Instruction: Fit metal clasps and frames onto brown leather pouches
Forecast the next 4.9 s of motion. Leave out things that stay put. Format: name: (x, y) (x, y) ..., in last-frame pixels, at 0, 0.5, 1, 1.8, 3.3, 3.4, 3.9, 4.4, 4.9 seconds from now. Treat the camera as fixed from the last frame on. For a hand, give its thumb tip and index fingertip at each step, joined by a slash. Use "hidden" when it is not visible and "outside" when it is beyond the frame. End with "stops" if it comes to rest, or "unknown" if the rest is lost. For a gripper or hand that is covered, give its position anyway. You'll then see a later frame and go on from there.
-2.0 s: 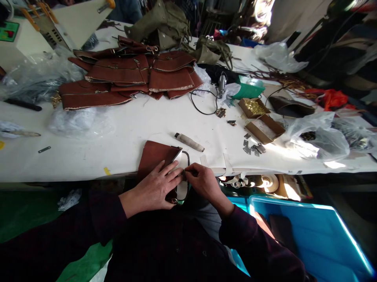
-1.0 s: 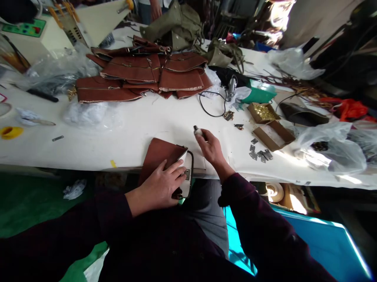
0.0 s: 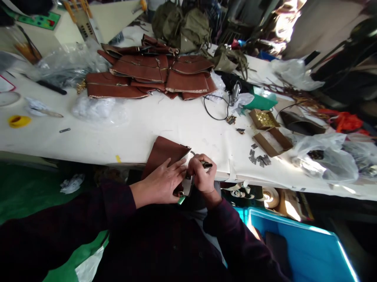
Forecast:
brown leather pouch: (167, 161) (170, 163) (184, 200) (207, 197) (205, 176) (207, 176) (207, 176) (201, 184) (195, 192)
tape-wrapped hand tool: (201, 164) (215, 180) (211, 191) (189, 161) (198, 143) (200, 140) (195, 158) (194, 163) (210, 147)
left hand: (182, 192)/(191, 173) (180, 194)/(189, 177) (196, 208)/(199, 186) (197, 193)/(190, 188) (194, 182)/(189, 176) (194, 183)/(189, 176) (194, 180)/(184, 181) unknown
right hand: (196, 158)/(199, 169) (201, 173)/(204, 184) (206, 201)/(201, 196) (196, 175)/(194, 173) (194, 131)/(193, 142) (193, 129)/(193, 140) (187, 146)/(190, 159) (187, 152)/(191, 165) (209, 136)/(209, 148)

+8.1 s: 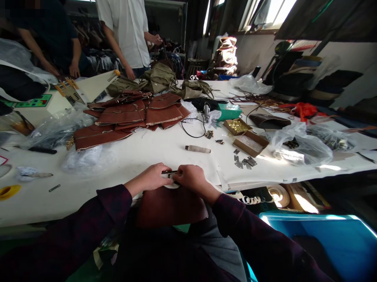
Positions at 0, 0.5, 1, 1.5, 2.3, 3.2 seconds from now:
brown leather pouch: (172, 204) (172, 204) (175, 204) (176, 207) (179, 212) (212, 230)
left hand: (171, 181)/(171, 174) (171, 180)/(169, 176) (176, 183)/(173, 178) (177, 185)/(178, 182) (180, 199)/(169, 196) (217, 218)/(218, 213)
right hand: (175, 176)/(179, 175) (177, 179)/(177, 178) (181, 177)/(180, 177) (181, 187)/(179, 186) (243, 191)/(242, 201) (240, 231)/(235, 228)

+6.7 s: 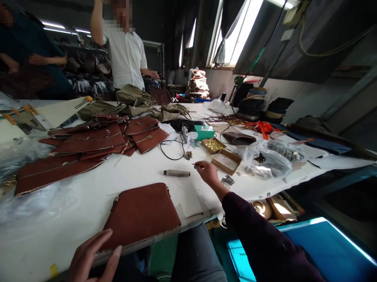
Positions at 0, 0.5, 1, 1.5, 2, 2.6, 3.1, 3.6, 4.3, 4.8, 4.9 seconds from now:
metal clasp with backing plate: (194, 164) (146, 221) (132, 239) (138, 249) (138, 249) (132, 244) (139, 247) (142, 252) (145, 261) (148, 264) (148, 265)
right hand: (197, 167)/(194, 166) (146, 233)/(144, 229) (127, 249)/(131, 252) (138, 248)/(139, 263) (140, 246)/(141, 261) (140, 254)/(135, 252) (146, 250)/(140, 259) (147, 253)/(145, 264) (152, 257)/(150, 266) (158, 256)/(151, 268) (158, 257)/(151, 268)

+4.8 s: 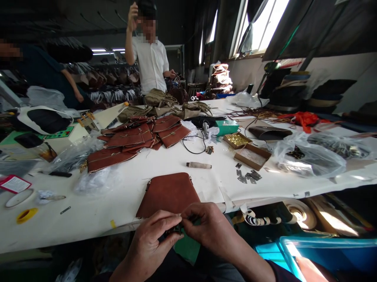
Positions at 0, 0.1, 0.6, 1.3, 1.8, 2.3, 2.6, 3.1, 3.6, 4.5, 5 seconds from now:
metal clasp with backing plate: (178, 228) (178, 228) (180, 231) (179, 229) (179, 227) (179, 229) (180, 230) (180, 232) (176, 218) (181, 225) (183, 222)
left hand: (177, 227)/(183, 220) (176, 226)/(183, 219) (179, 229)/(183, 223) (175, 227)/(183, 221) (174, 226)/(182, 220) (176, 228)/(181, 221) (177, 231)/(181, 222) (177, 233)/(180, 227) (178, 228)/(178, 212) (178, 225)/(182, 217) (181, 230)/(184, 221)

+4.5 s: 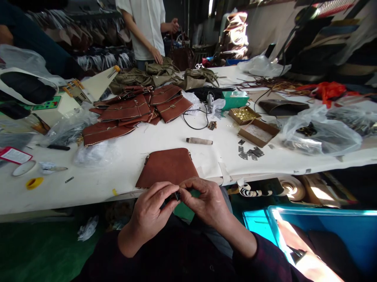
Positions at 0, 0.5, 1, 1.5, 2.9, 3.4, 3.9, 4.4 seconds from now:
metal clasp with backing plate: (177, 195) (179, 193) (181, 197) (178, 196) (180, 201) (169, 192) (169, 198) (171, 193)
left hand: (174, 195)/(179, 189) (177, 199)/(180, 192) (179, 196)/(185, 193) (176, 197)/(186, 193) (180, 194)/(184, 207) (167, 187)/(175, 194) (166, 193)/(170, 204) (167, 188)/(178, 191)
right hand: (180, 189)/(178, 193) (183, 187)/(181, 194) (184, 194)/(180, 191) (182, 195)/(176, 188) (182, 196)/(191, 198) (175, 201)/(173, 191) (171, 203)/(172, 204) (172, 202)/(177, 184)

